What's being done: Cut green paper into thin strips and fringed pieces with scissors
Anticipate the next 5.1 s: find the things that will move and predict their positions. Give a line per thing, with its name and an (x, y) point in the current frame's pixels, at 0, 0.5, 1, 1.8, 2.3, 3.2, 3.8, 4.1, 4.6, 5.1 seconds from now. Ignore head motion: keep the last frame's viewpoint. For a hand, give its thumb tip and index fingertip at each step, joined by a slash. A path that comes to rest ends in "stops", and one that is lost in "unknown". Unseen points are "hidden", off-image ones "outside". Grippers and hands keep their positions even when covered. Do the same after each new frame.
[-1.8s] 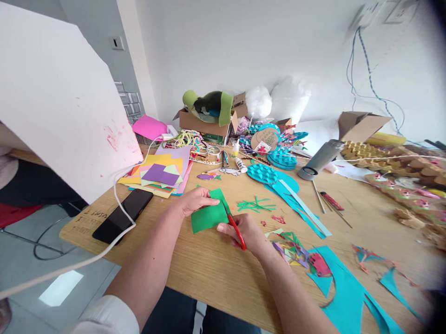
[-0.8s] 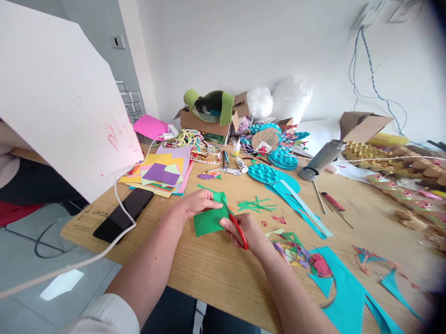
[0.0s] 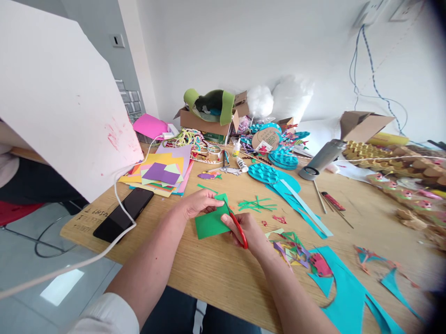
red-handled scissors: (234, 221) (235, 221) (233, 221) (249, 212) (297, 209) (261, 211) (278, 204) (279, 205) stops
green paper sheet: (212, 221) (212, 225) (211, 227) (224, 204) (279, 193) (249, 221) (183, 214) (189, 217) stops
left hand: (227, 205)/(222, 208) (227, 209)/(224, 210) (226, 211)/(221, 213) (221, 187)/(219, 191) (222, 217)/(229, 216) (235, 213)/(227, 216) (178, 210)/(171, 216) (209, 217)/(209, 213) (224, 226)/(223, 225) (217, 217)/(221, 214)
right hand: (218, 217)/(232, 236) (218, 216)/(234, 235) (217, 217)/(233, 237) (229, 207)/(233, 212) (282, 196)/(287, 207) (243, 206)/(248, 215) (264, 193)/(260, 205) (268, 193)/(263, 205) stops

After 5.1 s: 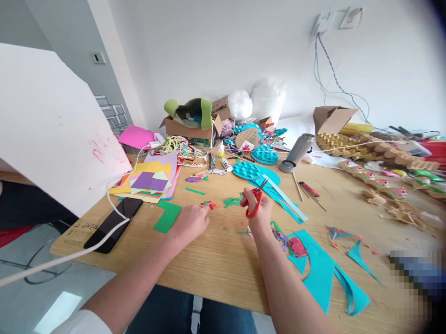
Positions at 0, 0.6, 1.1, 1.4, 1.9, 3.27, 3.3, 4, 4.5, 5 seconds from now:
red-handled scissors: (256, 197) (263, 197) (226, 208) (234, 202) (242, 203) (237, 202) (237, 201) (238, 203) (223, 213) (221, 215)
narrow green paper strip: hidden (190, 187) (193, 185) (196, 186) (195, 185) (206, 196) (206, 195) (206, 193) (195, 189) (196, 193)
left hand: (204, 216)/(208, 213) (184, 185)/(183, 182) (184, 188)/(185, 184) (188, 189)/(188, 186) (189, 188)/(188, 185) (205, 191)/(205, 191) (203, 188)/(206, 190) (222, 199)/(219, 200) (211, 194)/(209, 194) (213, 196)/(211, 198)
right hand: (245, 188)/(243, 201) (253, 188)/(248, 197) (228, 211)/(222, 205) (236, 203)/(234, 199) (244, 200)/(242, 200) (221, 199)/(226, 200) (221, 199)/(226, 200) (223, 197)/(225, 201) (210, 207)/(216, 219) (208, 208)/(213, 223)

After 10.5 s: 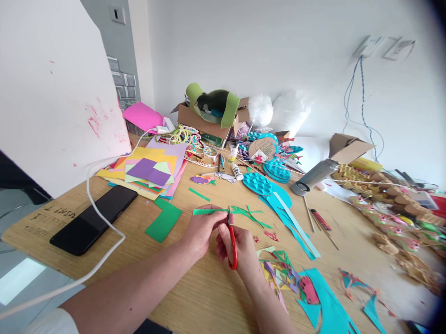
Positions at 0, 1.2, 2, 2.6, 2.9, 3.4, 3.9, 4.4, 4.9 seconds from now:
narrow green paper strip: (209, 212) (211, 204) (214, 199) (217, 199) (219, 196) (218, 199) (223, 195) (225, 194) (225, 198)

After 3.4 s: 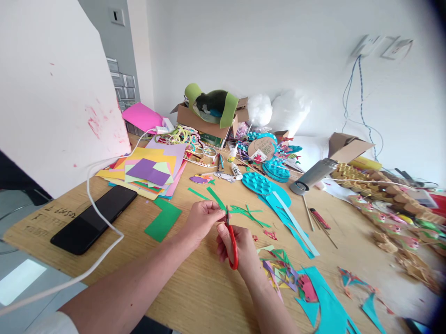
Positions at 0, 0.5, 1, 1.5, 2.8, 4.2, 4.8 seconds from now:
narrow green paper strip: (217, 199) (221, 194) (224, 194) (224, 197) (225, 197) (237, 199) (240, 204)

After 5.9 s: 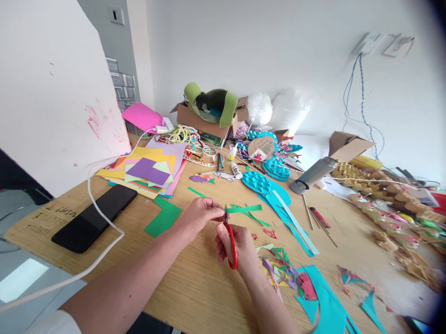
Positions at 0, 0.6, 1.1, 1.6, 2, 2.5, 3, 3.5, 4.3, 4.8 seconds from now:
narrow green paper strip: (245, 209) (244, 211) (246, 214) (248, 220) (245, 230) stops

